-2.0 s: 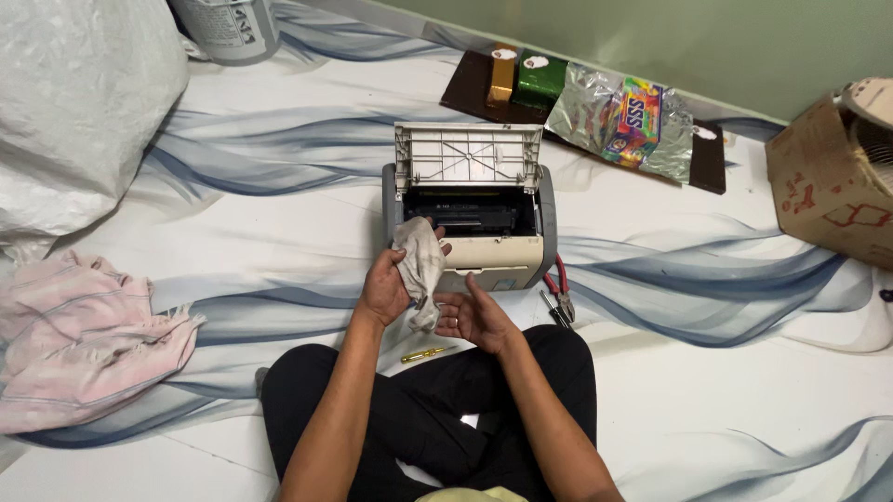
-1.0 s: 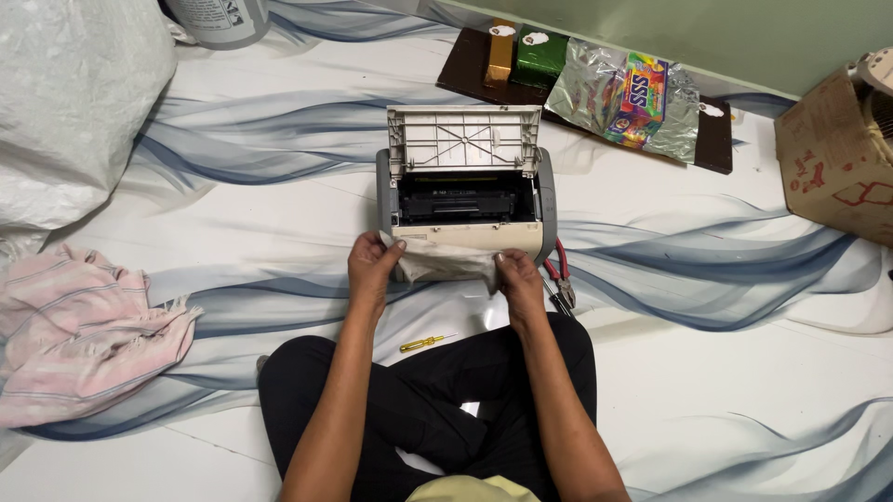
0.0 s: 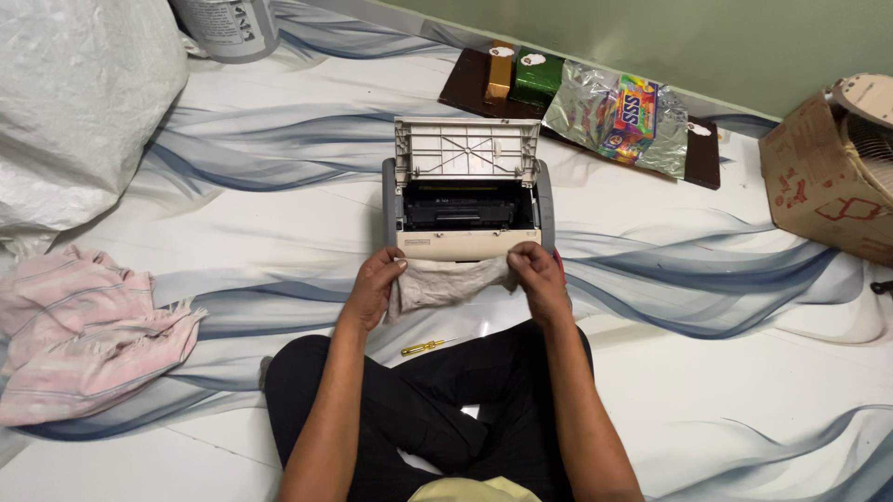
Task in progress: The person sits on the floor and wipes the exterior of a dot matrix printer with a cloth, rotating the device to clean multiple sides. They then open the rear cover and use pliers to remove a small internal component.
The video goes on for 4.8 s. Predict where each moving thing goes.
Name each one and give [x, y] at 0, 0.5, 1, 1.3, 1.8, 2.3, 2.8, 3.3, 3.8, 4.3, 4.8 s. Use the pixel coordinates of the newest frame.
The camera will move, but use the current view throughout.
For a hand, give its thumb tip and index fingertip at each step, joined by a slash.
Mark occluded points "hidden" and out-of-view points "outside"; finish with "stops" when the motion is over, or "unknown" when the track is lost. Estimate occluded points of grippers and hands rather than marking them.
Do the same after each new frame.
small off-white wiping cloth: [452, 283] [442, 289] [458, 286] [457, 279] [458, 297] [457, 295] [465, 296] [457, 298] [450, 293] [465, 298] [472, 296]
left hand: [403, 261]/[407, 258] [423, 266]/[429, 254] [448, 279]/[455, 252] [451, 282]/[458, 246] [445, 282]/[450, 247] [431, 282]/[426, 268] [446, 299]/[449, 273] [443, 301]/[446, 265] [444, 304]/[433, 257] [429, 295]/[426, 237] [455, 301]/[458, 282]
right hand: [512, 256]/[511, 251] [458, 278]/[462, 262] [480, 289]/[480, 269] [471, 296]/[475, 287] [473, 296]/[478, 280] [473, 287]/[468, 281] [479, 283]/[475, 268] [483, 289]/[449, 298] [467, 297]/[461, 291] [485, 295]/[488, 282] [497, 273]/[497, 261]

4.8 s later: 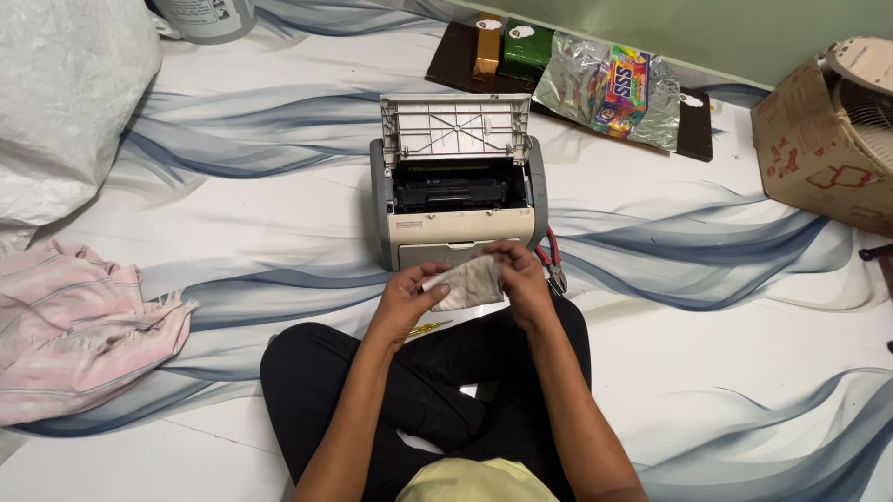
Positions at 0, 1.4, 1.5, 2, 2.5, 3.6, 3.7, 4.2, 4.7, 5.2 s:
beige and gray printer: [459, 201] [459, 201] [459, 201] [459, 201] [467, 206] [460, 197] [460, 195] [455, 197] [447, 201] [405, 214]
small off-white wiping cloth: [466, 283] [443, 299] [443, 300] [491, 278] [565, 216] [552, 193] [551, 194] [533, 197] [530, 213] [506, 218]
left hand: [449, 289]/[451, 270] [433, 290]/[434, 277] [436, 292]/[435, 277] [472, 286]/[454, 264] [403, 178]/[391, 166] [401, 201]/[395, 185] [403, 201]/[400, 182] [402, 220]/[368, 190] [387, 207]/[361, 174] [392, 218]/[323, 205]
right hand: [491, 259]/[490, 247] [461, 292]/[455, 281] [450, 298]/[444, 286] [498, 272]/[494, 267] [576, 210]/[566, 199] [559, 185]/[549, 184] [561, 184]/[553, 182] [524, 200]/[536, 193] [516, 214]/[528, 212] [501, 216]/[504, 215]

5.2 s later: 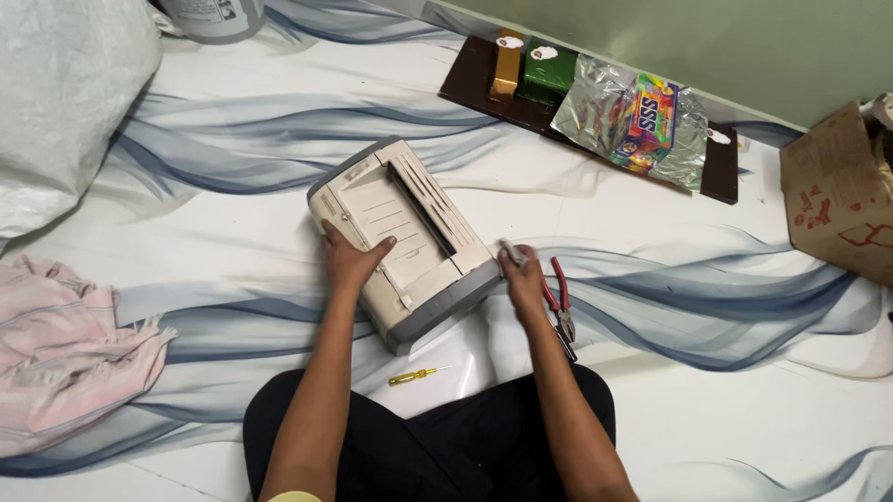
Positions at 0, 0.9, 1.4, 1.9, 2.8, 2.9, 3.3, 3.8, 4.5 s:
beige and gray printer: [405, 244] [418, 234] [417, 233] [417, 234] [421, 252] [416, 251] [435, 251] [433, 248] [431, 244]
small off-white wiping cloth: [512, 254] hidden hidden hidden [442, 299] [439, 296] hidden hidden hidden
left hand: [391, 244]/[319, 224] [425, 287]/[427, 272] [429, 288]/[432, 277] [431, 294]/[432, 279] [364, 258]/[360, 255] [341, 242]/[349, 259] [308, 250]/[317, 253] [385, 301]/[363, 257] [387, 298]/[358, 260]
right hand: [507, 253]/[510, 248] [466, 318]/[437, 297] [488, 190]/[465, 171] [448, 168]/[437, 158] [437, 342]/[434, 302] [429, 343]/[412, 303] [354, 326]/[349, 305] [476, 328]/[465, 306] [487, 314]/[485, 296]

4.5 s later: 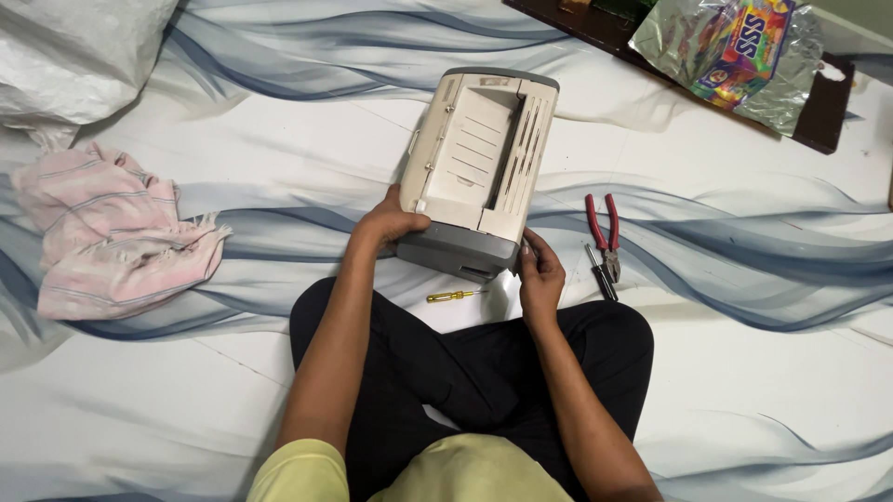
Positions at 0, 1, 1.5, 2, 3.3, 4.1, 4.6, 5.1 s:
beige and gray printer: [474, 172] [486, 165] [491, 157] [488, 156] [491, 225] [507, 269] [527, 265] [553, 265]
small off-white wiping cloth: hidden [478, 268] [458, 221] [474, 252] [500, 341] [609, 401] [581, 325] [577, 327]
left hand: [426, 223]/[399, 184] [421, 179]/[397, 152] [422, 180]/[411, 156] [422, 235]/[450, 170] [514, 293]/[546, 216] [568, 314]/[568, 230] [475, 308]/[438, 234] [492, 310]/[455, 240]
right hand: [525, 247]/[524, 230] [480, 271]/[487, 247] [456, 240]/[448, 222] [465, 262]/[478, 243] [508, 326]/[503, 334] [602, 406]/[635, 366] [585, 357]/[578, 325] [578, 362]/[576, 327]

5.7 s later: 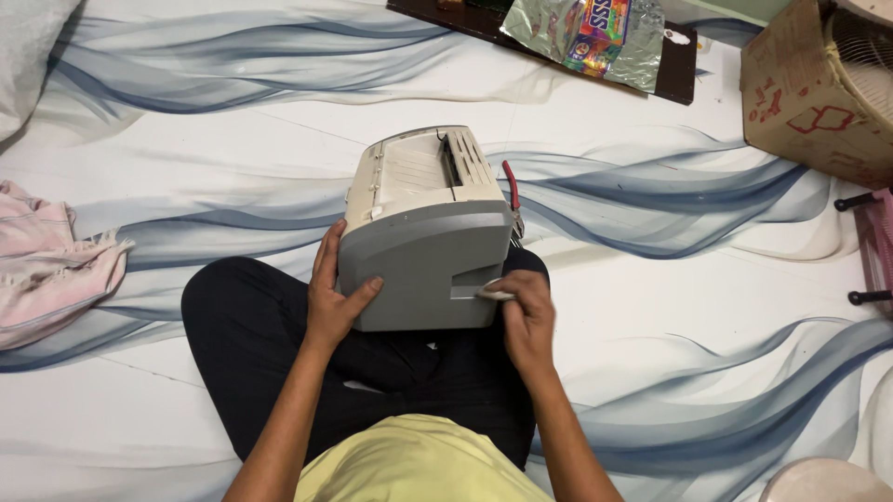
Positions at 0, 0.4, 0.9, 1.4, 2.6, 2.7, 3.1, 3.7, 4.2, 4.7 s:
beige and gray printer: [424, 230] [426, 229] [426, 230] [422, 231] [420, 233] [415, 235] [419, 236] [374, 180] [365, 110] [387, 110]
small off-white wiping cloth: [495, 294] [458, 293] [484, 282] [456, 291] [460, 319] [488, 319] [514, 252] [468, 156] [448, 131] [482, 145]
left hand: [382, 281]/[340, 222] [382, 282]/[341, 224] [381, 280]/[343, 221] [380, 279]/[342, 222] [372, 280]/[337, 225] [376, 282]/[327, 228] [379, 309]/[346, 277] [291, 163]/[278, 170] [255, 75]/[268, 75] [284, 45]/[298, 53]
right hand: [508, 302]/[487, 286] [467, 315]/[461, 284] [497, 295]/[490, 273] [468, 305]/[458, 288] [476, 311]/[471, 306] [498, 311]/[490, 302] [480, 285]/[499, 198] [416, 171]/[452, 106] [406, 109]/[454, 89] [466, 129]/[484, 115]

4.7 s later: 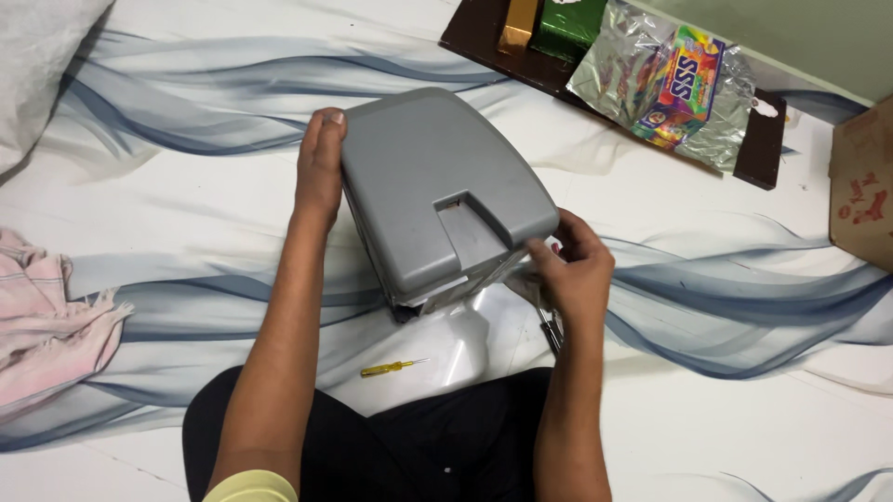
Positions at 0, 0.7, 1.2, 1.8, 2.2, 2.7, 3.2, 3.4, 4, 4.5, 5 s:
beige and gray printer: [444, 199] [444, 212] [433, 220] [416, 244] [435, 259] [424, 255] stops
small off-white wiping cloth: [550, 251] [571, 235] [459, 228] [461, 247] [543, 275] [411, 303] [419, 306] [417, 308] [384, 302] hidden hidden
left hand: [336, 118]/[349, 121] [406, 248]/[396, 185] [405, 246]/[397, 195] [403, 240]/[399, 195] [410, 245]/[415, 205] [402, 243]/[408, 203] [404, 244]/[410, 205] [398, 239]/[409, 206] [382, 232]/[392, 207] [332, 253]/[336, 222] [321, 231]/[343, 218]
right hand: [535, 234]/[555, 214] [566, 235]/[602, 202] [472, 254]/[461, 223] [469, 255]/[463, 242] [538, 272]/[553, 256] [407, 319]/[411, 309] [416, 326]/[425, 313] [419, 326]/[424, 308] [384, 318]/[365, 300] [406, 328]/[387, 287] [368, 190]/[379, 162]

